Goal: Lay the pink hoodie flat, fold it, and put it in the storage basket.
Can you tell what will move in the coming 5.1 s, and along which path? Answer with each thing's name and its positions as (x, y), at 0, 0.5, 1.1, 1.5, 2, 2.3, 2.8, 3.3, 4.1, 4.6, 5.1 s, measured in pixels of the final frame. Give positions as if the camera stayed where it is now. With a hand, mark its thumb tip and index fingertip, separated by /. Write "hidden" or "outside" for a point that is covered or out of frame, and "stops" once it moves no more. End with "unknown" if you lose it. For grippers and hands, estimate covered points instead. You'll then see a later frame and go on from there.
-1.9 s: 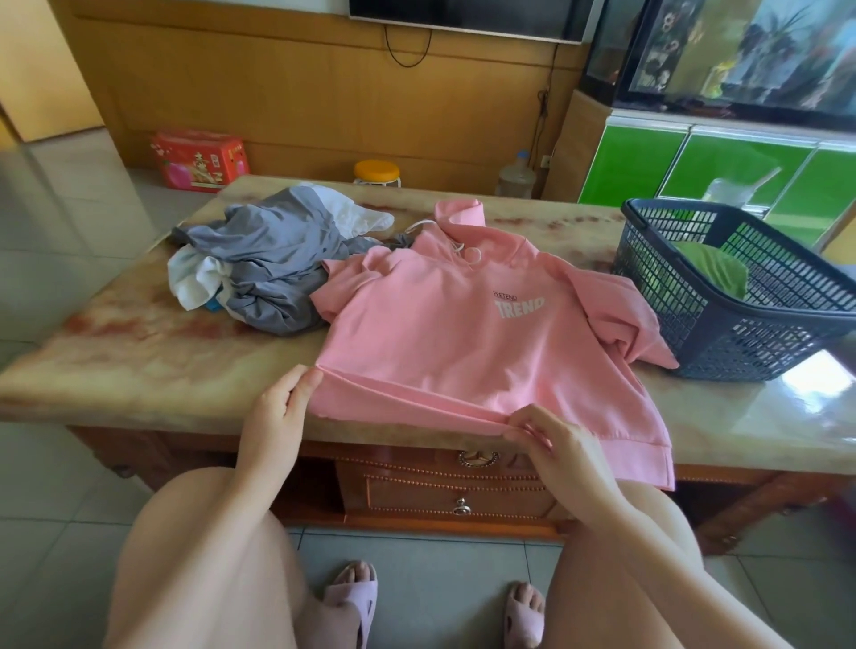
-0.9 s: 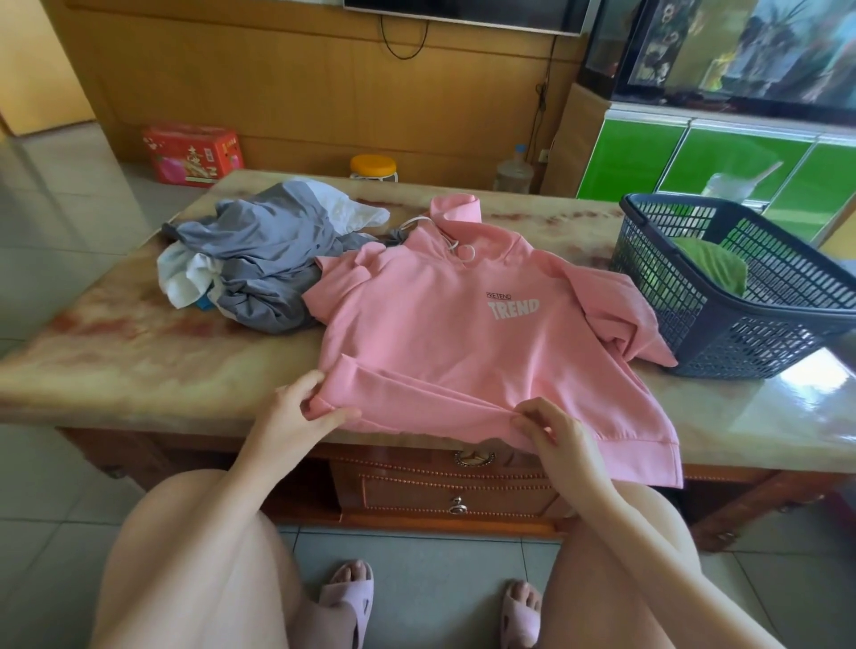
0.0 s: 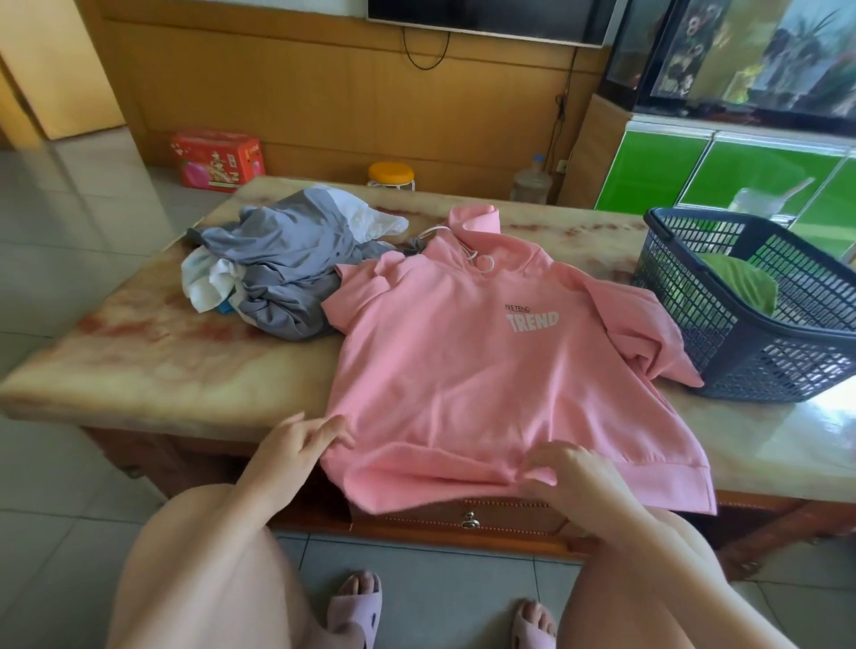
pink hoodie: (498, 361) (484, 353) (464, 331) (452, 328) (433, 323) (443, 335) (431, 327) (443, 336) (439, 331) (436, 329) (447, 344)
left hand: (349, 412)/(363, 435) (340, 321)/(328, 319) (349, 295)/(317, 295) (345, 295)/(345, 285) (314, 298)/(296, 293) (311, 303)/(272, 292) (302, 296)/(300, 281) (323, 322)/(322, 298) (311, 312)/(295, 296) (309, 278)/(307, 267) (348, 243)/(354, 240)
right hand: (510, 470)/(510, 467) (406, 308)/(404, 301) (351, 251)/(385, 255) (360, 228)/(374, 234) (301, 235)/(279, 204) (360, 268)/(353, 260) (325, 234)/(315, 228) (375, 271)/(382, 265) (377, 261)/(374, 236) (391, 268)/(385, 258) (421, 251)/(419, 244)

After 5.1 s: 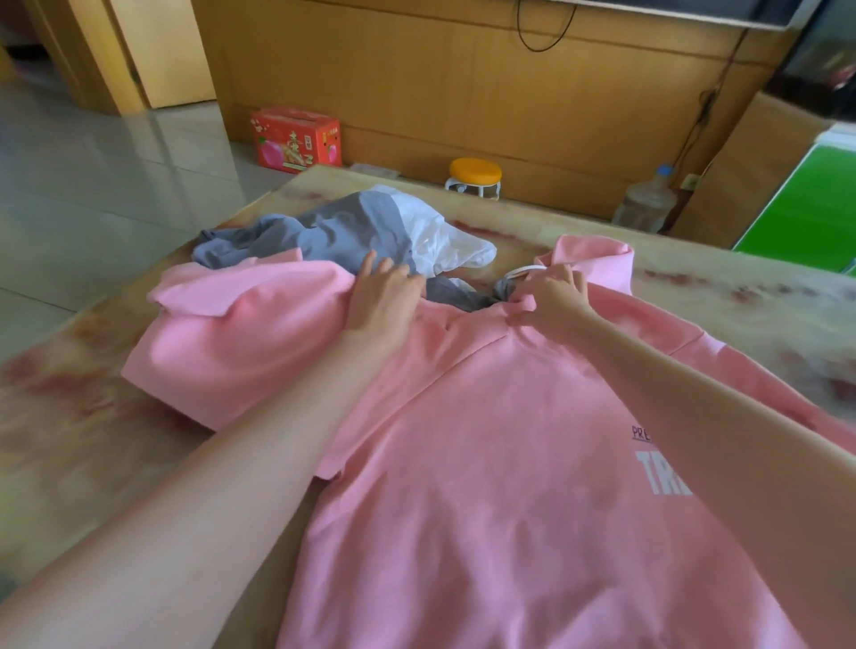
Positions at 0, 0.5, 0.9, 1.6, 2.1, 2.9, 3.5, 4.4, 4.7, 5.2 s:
pink hoodie: (535, 475) (526, 479) (547, 479) (551, 453) (558, 446) (576, 482) (575, 486) (590, 491) (595, 493) (576, 493)
left hand: (404, 285)/(415, 280) (518, 344)/(520, 309) (541, 368)/(524, 317) (598, 376)/(582, 333) (584, 356)/(568, 322) (541, 375)/(531, 349) (560, 383)/(567, 348) (648, 591)/(654, 550) (559, 418)/(567, 414) (579, 487)/(605, 500)
right hand: (512, 305)/(510, 292) (589, 302)/(587, 285) (678, 318)/(698, 335) (596, 234)/(630, 241) (681, 164)/(670, 159) (736, 214)/(711, 203) (712, 232)/(699, 221) (695, 241)/(680, 227) (699, 246)/(680, 236) (708, 257)/(682, 249)

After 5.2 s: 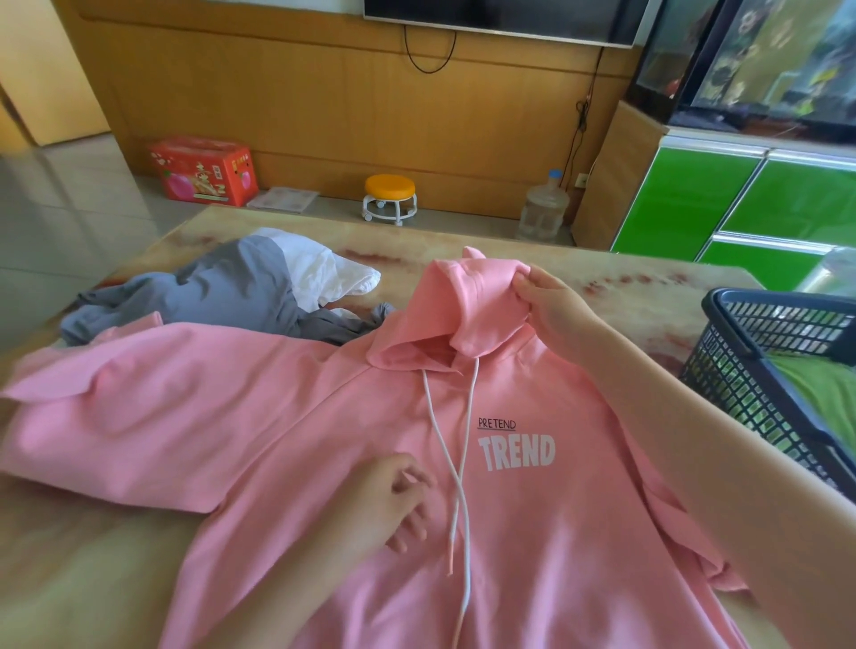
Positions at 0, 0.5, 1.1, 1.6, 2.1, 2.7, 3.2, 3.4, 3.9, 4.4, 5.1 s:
pink hoodie: (431, 484) (432, 487) (441, 484) (445, 496) (442, 499) (442, 494) (443, 496) (443, 497) (442, 503) (439, 497) (441, 494)
left hand: (415, 480)/(430, 487) (377, 404)/(369, 440) (450, 354)/(435, 369) (516, 541)/(522, 524) (426, 471)/(410, 453) (393, 345)/(378, 376) (402, 412)/(401, 405) (390, 423)/(398, 405) (435, 504)/(418, 475) (381, 504)/(368, 491) (393, 415)/(386, 401)
right hand: (511, 276)/(493, 272) (530, 453)/(484, 439) (485, 445)/(474, 454) (525, 425)/(526, 427) (548, 413)/(535, 419) (550, 420)/(541, 420) (529, 430)/(527, 405) (533, 433)/(532, 409) (488, 388)/(484, 363) (425, 589)/(401, 522) (528, 358)/(557, 364)

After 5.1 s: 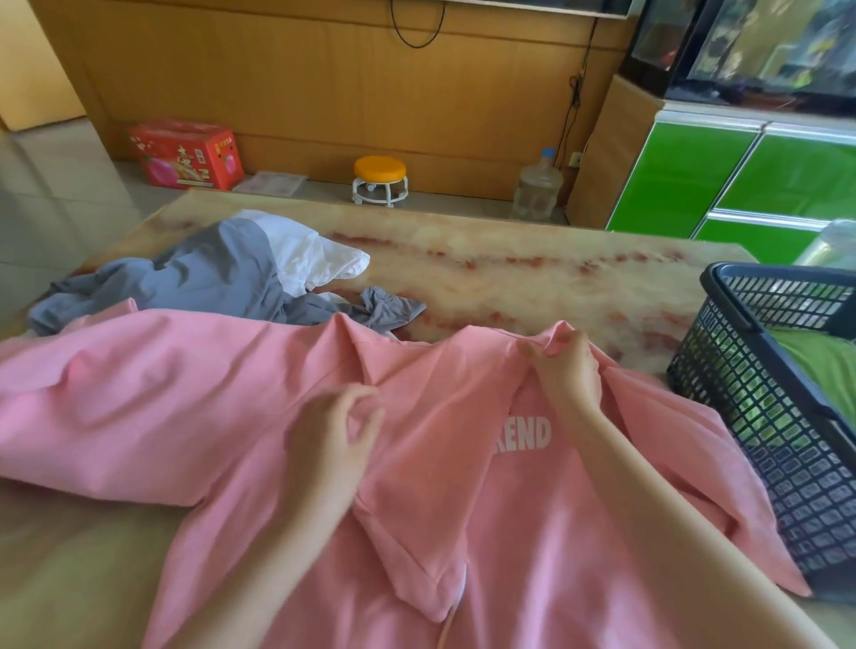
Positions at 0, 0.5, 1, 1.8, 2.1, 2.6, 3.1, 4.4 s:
pink hoodie: (435, 479) (431, 469) (430, 470) (431, 493) (439, 492) (433, 471) (424, 469) (467, 536)
left hand: (383, 401)/(376, 386) (369, 334)/(379, 330) (418, 454)/(426, 391) (431, 523)/(439, 437) (446, 485)/(447, 405) (468, 388)/(446, 339) (467, 501)/(433, 430) (508, 423)/(534, 428)
right hand: (523, 339)/(553, 345) (540, 340)/(532, 329) (428, 518)/(430, 431) (476, 571)/(449, 547) (476, 561)/(459, 477) (450, 350)/(454, 311) (439, 453)/(454, 379) (661, 479)/(659, 401)

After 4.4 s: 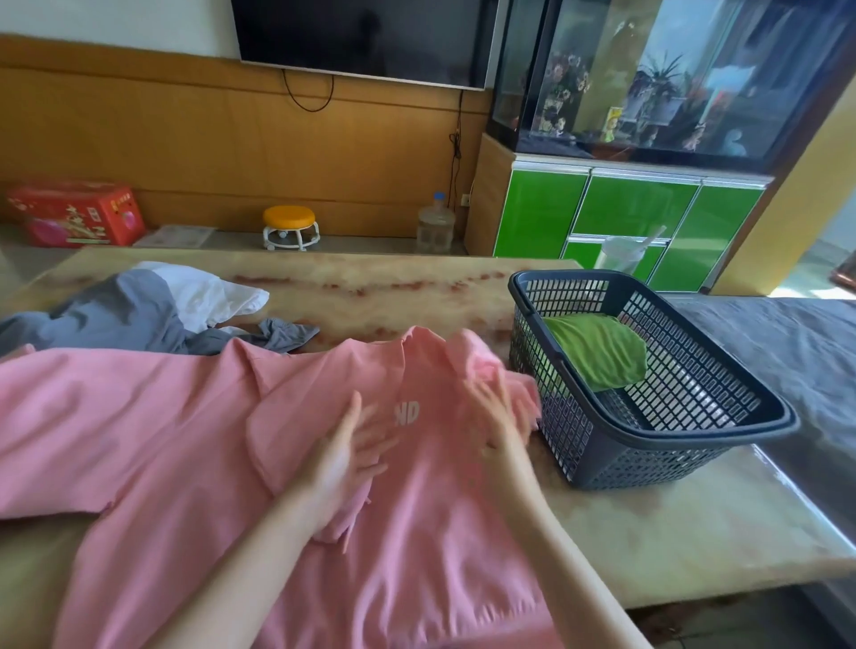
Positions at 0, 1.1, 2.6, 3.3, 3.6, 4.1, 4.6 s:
pink hoodie: (328, 475) (333, 474) (323, 466) (317, 453) (324, 457) stops
left hand: (355, 392)/(385, 399) (256, 431)/(271, 405) (184, 404)/(200, 378) (221, 403)/(220, 405) (218, 344)/(216, 356) (221, 382)/(210, 366) (234, 484)/(235, 449)
right hand: (460, 413)/(450, 360) (429, 433)/(415, 401) (434, 348)/(430, 349) (452, 344)/(456, 350) (442, 310)/(441, 317) (418, 402)/(421, 378) (461, 429)/(465, 431)

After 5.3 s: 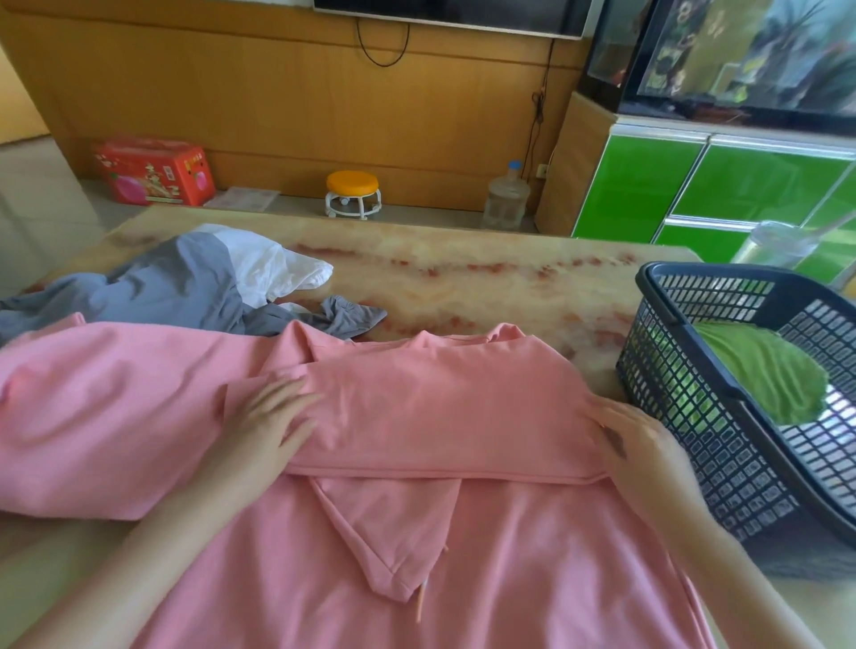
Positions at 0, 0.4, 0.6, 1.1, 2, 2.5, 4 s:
pink hoodie: (395, 482) (397, 481) (395, 477) (413, 469) (427, 467) (412, 470) (303, 484)
left hand: (318, 419)/(321, 403) (418, 418)/(418, 370) (447, 360)/(446, 344) (546, 331)/(511, 342) (580, 362)/(591, 354) (530, 407)/(542, 364) outside
right hand: (593, 425)/(577, 401) (541, 418)/(553, 376) (549, 426)/(559, 381) (597, 471)/(565, 420) (608, 478)/(575, 417) (598, 481)/(571, 422) outside

